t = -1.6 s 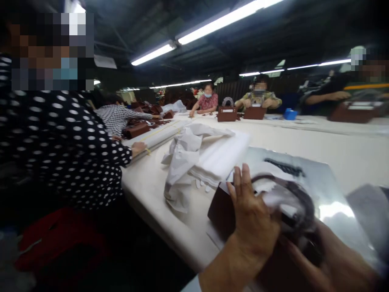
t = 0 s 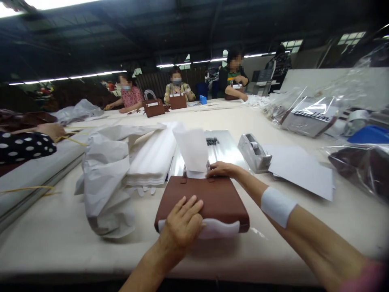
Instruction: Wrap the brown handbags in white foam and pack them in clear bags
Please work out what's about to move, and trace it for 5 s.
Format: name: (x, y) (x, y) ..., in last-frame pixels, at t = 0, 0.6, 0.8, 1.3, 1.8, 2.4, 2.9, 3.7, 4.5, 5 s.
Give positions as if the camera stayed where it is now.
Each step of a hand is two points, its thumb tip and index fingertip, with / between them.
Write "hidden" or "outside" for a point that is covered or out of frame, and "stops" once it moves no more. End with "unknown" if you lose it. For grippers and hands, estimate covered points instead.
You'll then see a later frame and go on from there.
brown handbag: (202, 203) (202, 198) (199, 199) (203, 197) (205, 197) (205, 193) (206, 197) (198, 198) stops
white foam sheet: (194, 154) (200, 143) (205, 143) (205, 186) (205, 187) (203, 176) (207, 187) (198, 191) stops
piece of clear tape: hidden hidden hidden hidden hidden hidden hidden hidden (268, 165) (241, 201)
left hand: (201, 219)/(201, 221) (202, 177)/(200, 174) (212, 128)/(203, 118) (226, 208)/(227, 205) (232, 211)/(237, 205) (235, 201)/(238, 193) (232, 221)/(240, 213) (221, 227)/(230, 222) unknown
right hand: (207, 172)/(209, 172) (229, 227)/(223, 212) (230, 222)/(224, 208) (232, 215)/(227, 204) (235, 211)/(236, 204) (236, 210)/(237, 203) (240, 208)/(238, 198) (243, 221)/(235, 215) (269, 160)/(271, 163) (247, 195)/(245, 202)

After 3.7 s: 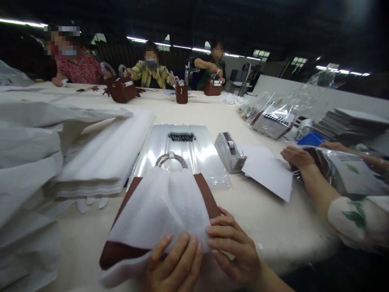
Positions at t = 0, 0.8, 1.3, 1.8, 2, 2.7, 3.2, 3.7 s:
brown handbag: (163, 221) (164, 220) (164, 219) (165, 219) (165, 219) (168, 219) (166, 228) (153, 224)
white foam sheet: (164, 211) (163, 210) (162, 209) (163, 210) (163, 210) (165, 210) (152, 221) (152, 192)
piece of clear tape: hidden (243, 168) (219, 223) (199, 249) (204, 263) hidden hidden hidden
right hand: (220, 248)/(211, 243) (245, 163)/(246, 165) (227, 217)/(223, 223) (199, 244)/(203, 263) (207, 257)/(209, 250) (236, 237)/(236, 233) (121, 272)/(139, 195) (152, 199)/(149, 179)

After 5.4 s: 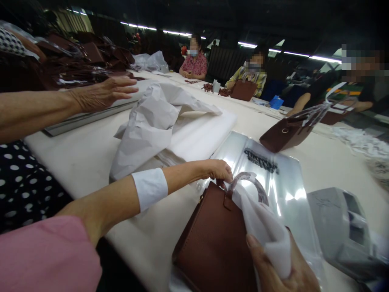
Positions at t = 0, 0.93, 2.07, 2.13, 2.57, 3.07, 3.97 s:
brown handbag: (228, 243) (229, 242) (229, 243) (230, 243) (231, 249) (234, 254) (243, 265)
white foam sheet: hidden (257, 225) (255, 226) (256, 226) (262, 234) (270, 247) (255, 250)
left hand: (231, 184)/(231, 184) (237, 189)/(231, 189) (229, 194)/(225, 194) (226, 194)/(224, 194) (238, 199)/(228, 193) (238, 203)/(227, 196) (232, 204)/(232, 206)

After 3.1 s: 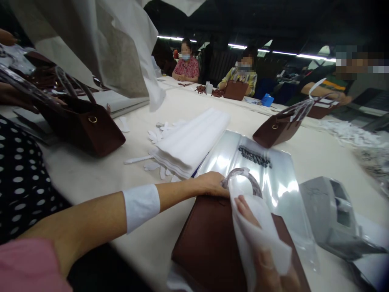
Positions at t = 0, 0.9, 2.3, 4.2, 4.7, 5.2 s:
brown handbag: (230, 243) (238, 252) outside hidden hidden hidden
white foam sheet: (258, 231) (249, 238) outside hidden hidden hidden
left hand: (233, 197)/(223, 192) (227, 199)/(228, 200) (198, 260)/(187, 262) unknown
right hand: (251, 239)/(240, 201) (214, 242)/(221, 203) outside/(190, 269) unknown

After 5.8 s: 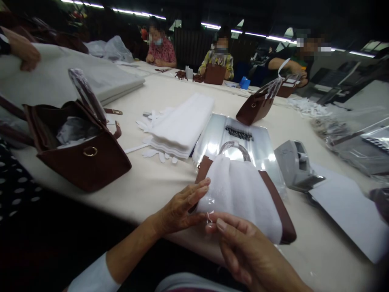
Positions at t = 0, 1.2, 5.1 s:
brown handbag: (244, 199) (243, 198) (320, 218)
white foam sheet: (243, 197) (241, 198) (318, 216)
left hand: (205, 219)/(206, 190) (211, 225)/(214, 213) (246, 199)/(236, 183)
right hand: (213, 218)/(204, 224) (211, 254)/(203, 257) outside

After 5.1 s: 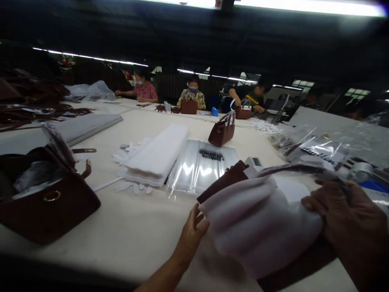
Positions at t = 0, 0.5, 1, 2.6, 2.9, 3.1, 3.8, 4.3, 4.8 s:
brown handbag: (267, 227) (256, 233) (245, 241) (265, 215) stops
white foam sheet: (261, 225) (253, 234) (242, 243) (256, 214) stops
left hand: (206, 221)/(202, 206) (217, 246)/(197, 214) (186, 227)/(183, 215) (195, 188)/(199, 178) (191, 180)/(190, 182) (193, 177)/(190, 178) (189, 175)/(182, 174) (194, 153)/(195, 156) (173, 174)/(177, 177)

